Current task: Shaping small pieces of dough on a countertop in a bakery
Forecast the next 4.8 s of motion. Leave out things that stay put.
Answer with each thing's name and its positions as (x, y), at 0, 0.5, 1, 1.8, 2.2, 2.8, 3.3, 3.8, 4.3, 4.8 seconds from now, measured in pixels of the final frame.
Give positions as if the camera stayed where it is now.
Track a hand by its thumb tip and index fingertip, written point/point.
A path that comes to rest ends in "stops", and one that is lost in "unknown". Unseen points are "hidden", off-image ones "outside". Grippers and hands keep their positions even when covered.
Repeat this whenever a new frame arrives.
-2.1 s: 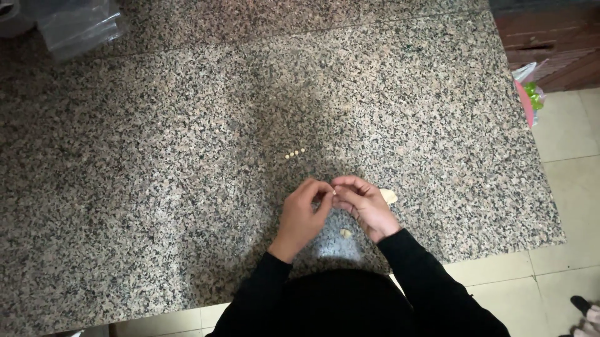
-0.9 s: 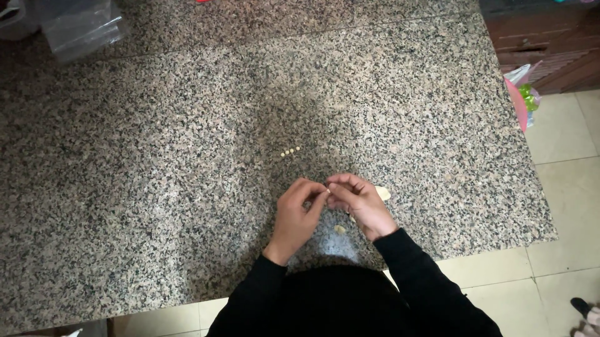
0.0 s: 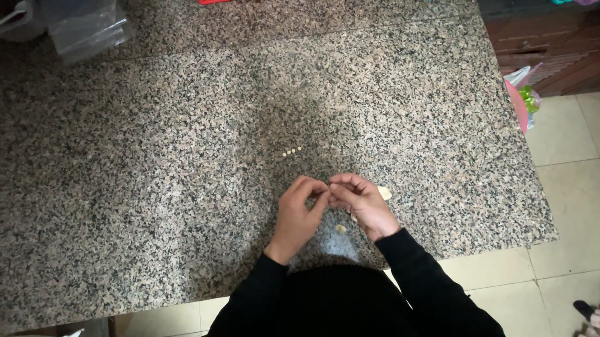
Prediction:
left hand: (327, 191)/(328, 191) (328, 191)/(331, 189) (328, 193)/(329, 192) (327, 196)/(329, 196) (326, 197)/(330, 196) (325, 198)/(329, 197) (325, 201)/(326, 201) (325, 203)/(327, 203) stops

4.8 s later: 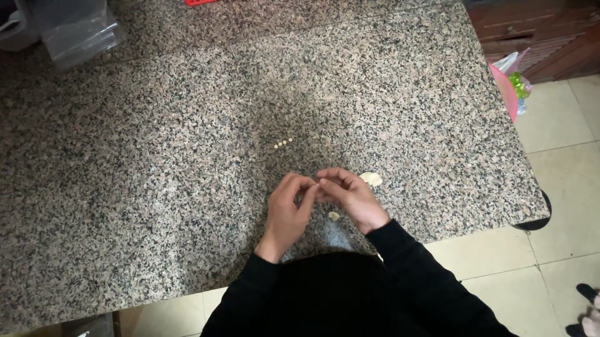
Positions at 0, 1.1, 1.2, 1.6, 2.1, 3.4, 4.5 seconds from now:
tiny dough ball: (318, 183) (316, 181) (317, 181) (318, 182) (318, 183) (317, 187) (273, 147)
left hand: (316, 187)/(316, 190) (313, 185)/(317, 188) (313, 185)/(317, 186) (315, 188)/(318, 191) (317, 187)/(318, 189) (316, 191)/(317, 188) (272, 152)/(272, 150)

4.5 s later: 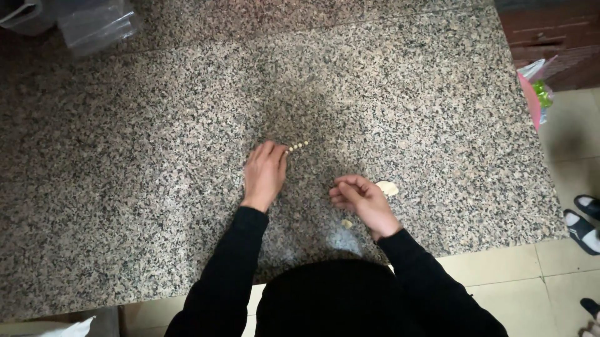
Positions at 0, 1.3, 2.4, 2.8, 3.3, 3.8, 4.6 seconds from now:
row of tiny dough balls: (298, 146) (298, 146) (321, 149) (330, 150) hidden hidden hidden
large dough piece: (386, 188) (364, 210) (384, 178) (383, 175) hidden hidden hidden
left hand: (285, 156)/(286, 154) (353, 223)/(358, 201) (312, 155)/(313, 149) (328, 150)/(334, 144) (477, 244)/(492, 217) (522, 242)/(526, 232) outside
right hand: (342, 185)/(337, 181) (355, 220)/(363, 197) (380, 184)/(387, 173) (377, 177)/(373, 169) (466, 181)/(450, 201) (569, 230)/(554, 265) outside

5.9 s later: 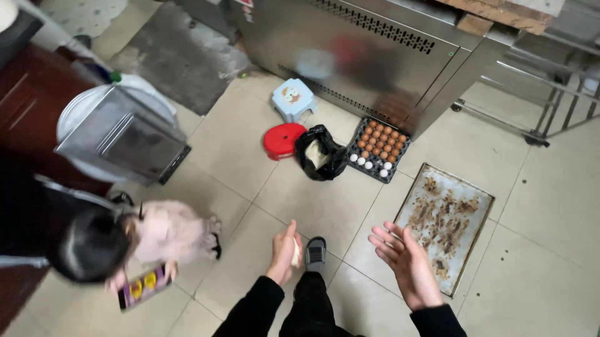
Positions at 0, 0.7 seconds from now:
left hand: (296, 221)/(300, 240) (312, 166)/(312, 170)
right hand: (406, 229)/(384, 226) (370, 235)/(358, 237)

